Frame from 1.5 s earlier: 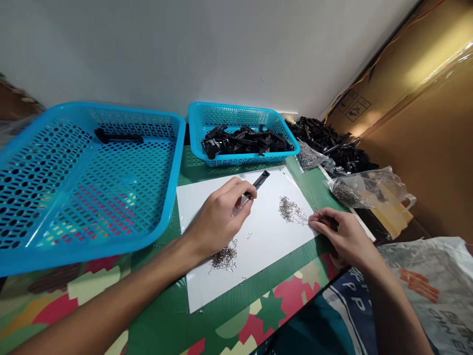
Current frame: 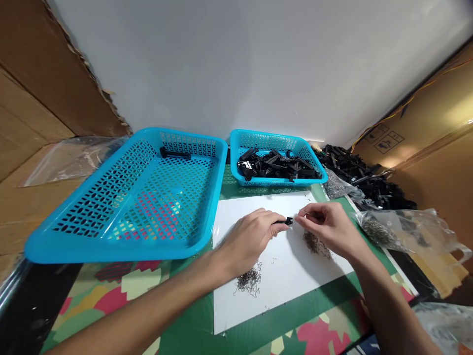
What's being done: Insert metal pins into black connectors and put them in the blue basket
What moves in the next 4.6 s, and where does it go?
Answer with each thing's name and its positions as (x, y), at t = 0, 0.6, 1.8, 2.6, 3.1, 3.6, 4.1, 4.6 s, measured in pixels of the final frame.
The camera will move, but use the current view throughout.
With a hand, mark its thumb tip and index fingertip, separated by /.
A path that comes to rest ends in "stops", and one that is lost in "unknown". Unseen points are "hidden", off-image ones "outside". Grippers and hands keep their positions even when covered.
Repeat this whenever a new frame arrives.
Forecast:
black plastic connector: (284, 221) (286, 224) (286, 224) (285, 220) (291, 215) (288, 207) (280, 209) (280, 208)
thin metal pin: (294, 218) (294, 218) (297, 216) (301, 210) (304, 207) (303, 207) (291, 213) (291, 214)
left hand: (287, 225)/(290, 223) (289, 228)/(289, 238) (287, 230)/(292, 229) (289, 230)/(293, 226) (280, 228)/(297, 223) (287, 224)/(295, 216) (279, 221)/(286, 223) (277, 222)/(284, 223)
right hand: (296, 218)/(299, 225) (294, 218)/(297, 225) (303, 202)/(303, 210) (298, 207)/(300, 216) (296, 212)/(301, 225) (297, 212)/(297, 224) (288, 219)/(280, 229) (291, 219)/(280, 229)

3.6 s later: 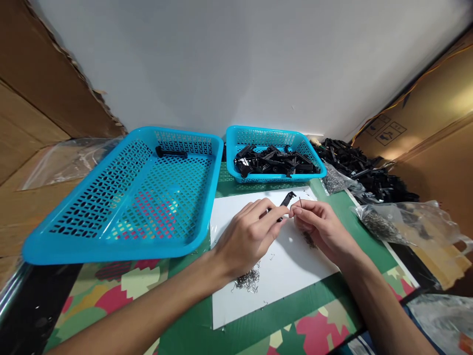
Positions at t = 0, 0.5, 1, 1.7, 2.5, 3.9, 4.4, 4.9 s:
black plastic connector: (285, 203) (276, 206) (276, 204) (278, 215) (276, 220) (281, 223) stops
thin metal pin: (299, 203) (287, 210) (288, 211) (289, 219) (292, 213) (291, 211) (291, 218) (290, 219)
left hand: (283, 221)/(291, 213) (275, 217)/(283, 219) (273, 218)/(281, 219) (279, 220)/(283, 223) (287, 227)/(284, 219) (285, 235)/(284, 221) (286, 234)/(283, 224) (284, 231)/(285, 224)
right hand: (293, 208)/(293, 220) (284, 215)/(277, 226) (287, 215)/(277, 225) (289, 222)/(286, 227) (293, 215)/(287, 219) (290, 214)/(287, 217) (294, 219)/(291, 222) (293, 220)/(292, 224)

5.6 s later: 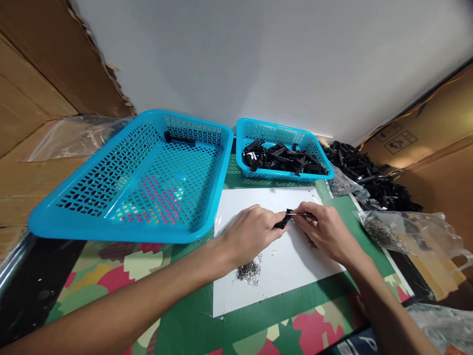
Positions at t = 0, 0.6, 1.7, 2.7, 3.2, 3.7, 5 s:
black plastic connector: (284, 220) (282, 216) (278, 191) (284, 216) (285, 219) (285, 218) (285, 211)
thin metal pin: (294, 214) (293, 217) (286, 205) (293, 210) hidden hidden hidden
left hand: (285, 228)/(288, 220) (287, 221)/(290, 210) (283, 204)/(281, 212) (289, 228)/(285, 223) (288, 232)/(286, 222) (290, 231)/(289, 218) (289, 217)/(295, 208)
right hand: (295, 215)/(294, 222) (296, 216)/(296, 218) (289, 204)/(284, 210) (294, 209)/(291, 217) (293, 213)/(296, 225) (307, 205)/(293, 208) (301, 206)/(290, 200)

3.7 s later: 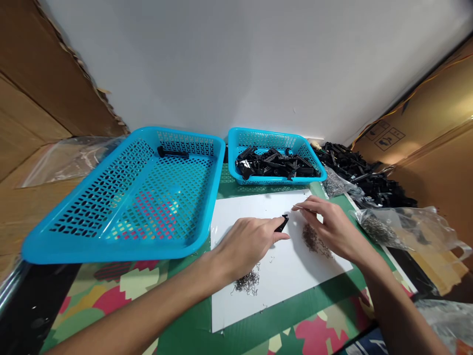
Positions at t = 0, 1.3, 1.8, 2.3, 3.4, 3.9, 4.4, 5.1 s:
black plastic connector: (282, 224) (280, 218) (294, 154) hidden hidden hidden hidden hidden
black plastic connector: (173, 153) (173, 153) (173, 153) hidden (284, 228) (270, 204) (278, 200) (285, 205)
left hand: (287, 237)/(286, 223) (283, 224)/(290, 214) (262, 204)/(274, 207) (261, 220)/(261, 232) (294, 229)/(292, 219) (277, 211)/(281, 210) (278, 214)/(284, 214) (285, 226)/(290, 224)
right hand: (302, 209)/(290, 213) (295, 211)/(285, 206) (279, 155)/(278, 160) unknown

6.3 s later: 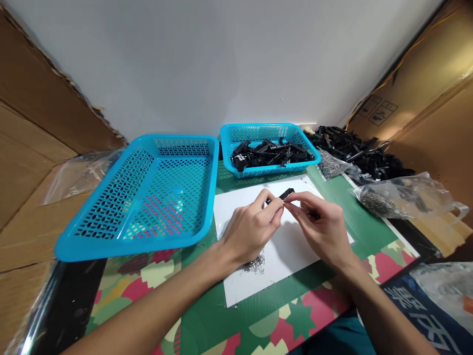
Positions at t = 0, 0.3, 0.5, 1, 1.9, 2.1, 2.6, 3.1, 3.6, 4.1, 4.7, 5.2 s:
black plastic connector: (282, 197) (287, 198) (283, 187) (283, 190) (285, 191) (285, 192) (285, 199) (282, 207) (279, 207) (278, 207) (279, 190) (280, 189)
thin metal pin: (285, 203) (287, 205) (291, 201) (282, 203) (281, 204) (280, 205) (284, 198) (289, 190) (293, 183) (288, 191) hidden hidden
left hand: (281, 210)/(281, 212) (284, 210)/(286, 215) (279, 202)/(282, 201) (284, 203)/(280, 183) (285, 205)/(287, 187) (286, 204)/(288, 188) (280, 196)/(291, 202) (279, 212)/(279, 206) (275, 214)/(280, 207) (275, 212)/(279, 210) (276, 200)/(274, 196) (275, 200)/(277, 197)
right hand: (288, 205)/(285, 204) (291, 208)/(290, 211) (296, 204)/(295, 206) (287, 207)/(285, 209) (286, 208)/(283, 209) (284, 207)/(283, 210) (292, 203)/(284, 205) (294, 204)/(287, 207) (282, 193)/(284, 197) (278, 198)/(277, 204) (322, 202)/(323, 208) (325, 211)/(326, 217)

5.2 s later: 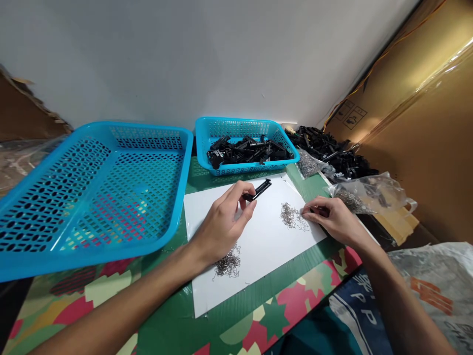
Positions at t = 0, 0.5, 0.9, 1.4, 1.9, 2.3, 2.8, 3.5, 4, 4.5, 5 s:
black plastic connector: (258, 190) (266, 196) (267, 202) (256, 203) (258, 207) (262, 209) (262, 210) (263, 210) (264, 211) (264, 208) (260, 194)
thin metal pin: hidden (298, 204) (283, 208) (263, 212) (273, 200) (272, 199) (271, 202) (273, 202) (272, 199) (271, 197) hidden
left hand: (253, 202)/(255, 199) (257, 215)/(272, 209) (260, 216)/(267, 217) (263, 209)/(261, 212) (258, 211)/(265, 205) (259, 218)/(265, 210) (260, 218)/(266, 212) (260, 219)/(266, 214) (260, 220)/(266, 218) (259, 219)/(266, 216) (248, 201)/(247, 184)
right hand: (302, 211)/(303, 217) (295, 211)/(298, 219) (262, 214)/(262, 220) (269, 213)/(267, 218) (277, 201)/(278, 208) (274, 200)/(274, 206) (273, 201)/(272, 209) (277, 202)/(276, 210) (274, 188)/(278, 195) (270, 192)/(275, 199) (270, 188)/(264, 190)

